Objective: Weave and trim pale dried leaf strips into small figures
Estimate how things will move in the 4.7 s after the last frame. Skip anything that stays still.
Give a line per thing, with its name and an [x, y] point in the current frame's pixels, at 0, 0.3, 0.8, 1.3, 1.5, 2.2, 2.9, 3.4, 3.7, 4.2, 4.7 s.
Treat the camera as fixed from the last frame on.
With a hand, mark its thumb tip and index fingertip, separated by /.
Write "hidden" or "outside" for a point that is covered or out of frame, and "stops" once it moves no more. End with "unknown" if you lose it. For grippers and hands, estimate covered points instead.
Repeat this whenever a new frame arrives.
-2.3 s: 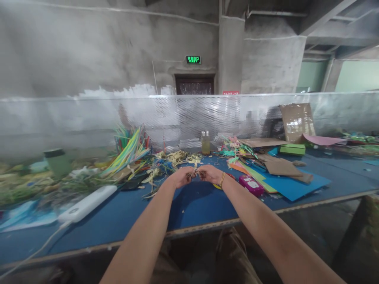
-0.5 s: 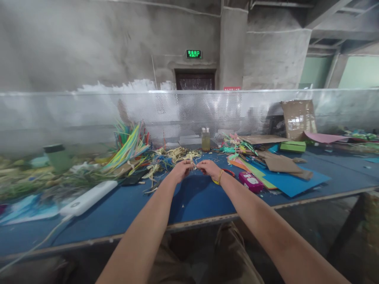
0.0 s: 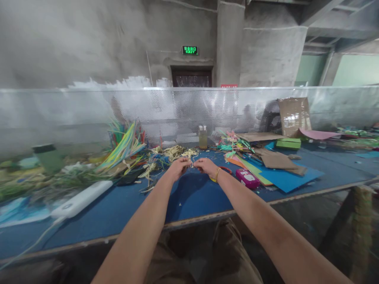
left hand: [193, 164]/[190, 164] [193, 164]/[190, 164] [193, 165]/[191, 164] [193, 163]/[190, 163] [193, 163]/[189, 164] [192, 166]/[191, 164] [193, 166]/[192, 164] [194, 162]/[191, 164] [187, 157]/[186, 157] [191, 159]/[191, 159] [192, 160]/[191, 161]

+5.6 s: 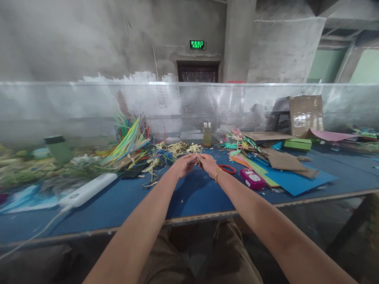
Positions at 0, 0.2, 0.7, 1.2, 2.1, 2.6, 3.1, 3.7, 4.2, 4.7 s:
left hand: [198, 157]/[198, 156] [195, 155]/[195, 155] [194, 154]/[194, 154] [197, 158]/[196, 155] [197, 158]/[193, 160] [197, 157]/[193, 159] [193, 151]/[191, 153] [194, 152]/[191, 152] [192, 150]/[191, 151] [193, 153]/[191, 155]

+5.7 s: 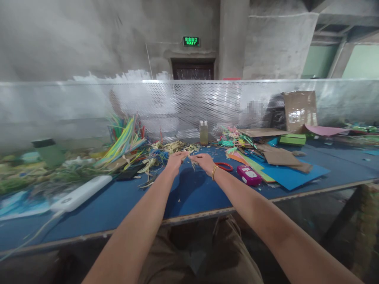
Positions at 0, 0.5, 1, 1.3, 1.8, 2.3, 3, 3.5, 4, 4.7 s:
pale woven leaf strip figure: [191, 159] [190, 157] [191, 158] [195, 155] [193, 158] hidden hidden hidden hidden [184, 153]
left hand: [191, 153]/[189, 154] [190, 151]/[188, 154] [191, 153]/[188, 155] [191, 153]/[190, 153] [193, 157]/[191, 160] [230, 167]/[230, 159] [218, 177]/[222, 164] outside/[280, 258] outside [183, 153]/[183, 156]
right hand: [190, 158]/[191, 160] [192, 157]/[192, 157] [191, 157]/[191, 158] [195, 154]/[194, 154] [193, 157]/[193, 158] [194, 153]/[192, 155] [181, 150]/[180, 153] [183, 147]/[182, 150] [180, 152]/[179, 155] [186, 152]/[186, 155]

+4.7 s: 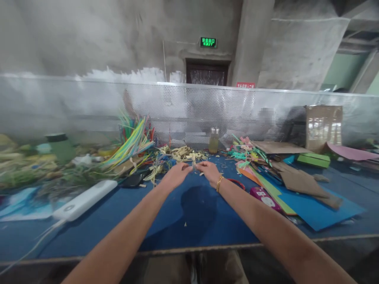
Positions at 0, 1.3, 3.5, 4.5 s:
right hand: [196, 165]/[196, 168] [198, 167]/[198, 166] [202, 157]/[199, 159] [196, 167]/[195, 167]

